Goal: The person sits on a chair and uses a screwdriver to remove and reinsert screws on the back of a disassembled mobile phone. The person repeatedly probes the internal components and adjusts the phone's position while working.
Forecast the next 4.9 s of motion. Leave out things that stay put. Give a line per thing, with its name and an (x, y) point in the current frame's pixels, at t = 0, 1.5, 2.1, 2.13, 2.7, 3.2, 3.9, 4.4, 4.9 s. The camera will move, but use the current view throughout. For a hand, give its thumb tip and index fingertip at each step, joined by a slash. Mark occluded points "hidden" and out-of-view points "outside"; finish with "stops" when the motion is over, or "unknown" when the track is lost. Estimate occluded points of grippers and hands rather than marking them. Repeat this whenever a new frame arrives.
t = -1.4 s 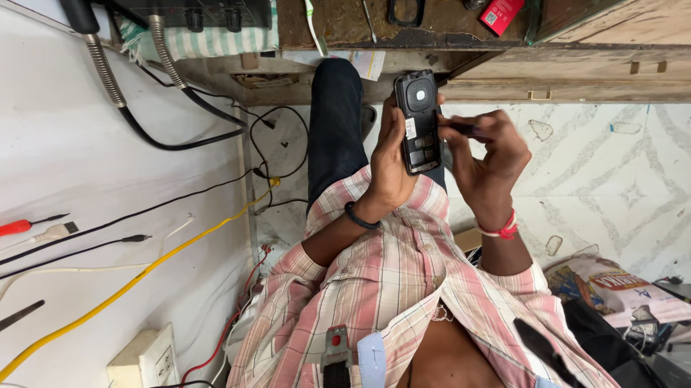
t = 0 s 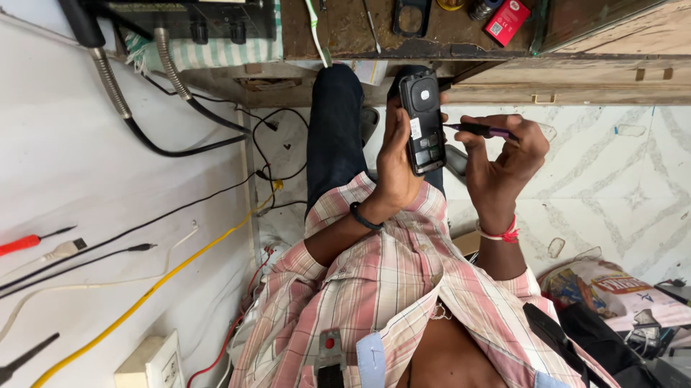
black opened mobile phone: (422, 123) (342, 109) (335, 101) (336, 102) (333, 105) (335, 107) (332, 107) (336, 104) (340, 107)
purple and black screwdriver: (482, 130) (376, 28) (426, 46) (428, 46) outside (409, 20) (443, 19) (448, 33) (421, 5)
black phone back cover: (410, 15) (410, 15) (423, 4) (424, 4) outside outside outside stops
small round golden tin: (450, 3) (450, 3) (450, 3) (450, 3) (450, 3) (450, 3) (427, 6) (430, 15) outside
left hand: (397, 113)/(419, 91) (316, 98)/(344, 82) (312, 92)/(336, 77) (313, 92)/(336, 77) (308, 95)/(332, 81) (310, 95)/(335, 82) (308, 95)/(330, 79) (312, 92)/(336, 77) (314, 92)/(343, 77)
right hand: (468, 128)/(517, 115) (363, 37)/(374, 29) (423, 46)/(427, 44) (426, 48)/(427, 43) outside (404, 17)/outside (415, 13)/outside (414, 28)/(446, 3) outside

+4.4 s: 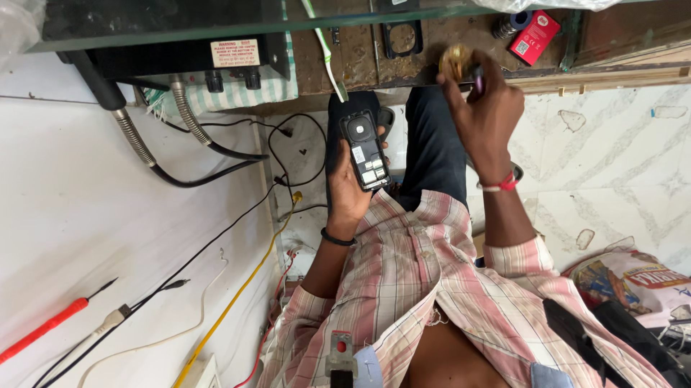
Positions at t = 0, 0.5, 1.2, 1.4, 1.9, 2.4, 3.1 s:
black opened mobile phone: (365, 150) (370, 153) (377, 162) (377, 165) (384, 164) (389, 161) (382, 161)
purple and black screwdriver: (477, 80) (448, 52) (408, 16) (408, 18) (407, 15) (415, 12) (415, 12)
small round golden tin: (457, 61) (438, 2) stops
left hand: (341, 141)/(363, 122) (344, 143)/(370, 124) (355, 147)/(380, 132) (356, 149)/(381, 135) (364, 145)/(390, 132) (371, 143)/(396, 130) (359, 144)/(387, 130)
right hand: (441, 74)/(473, 47) (456, 30)/(465, 17) (403, 32)/(412, 15) (404, 40)/(410, 18) (407, 50)/(409, 21) (399, 66)/(406, 43) (418, 115)/(416, 106)

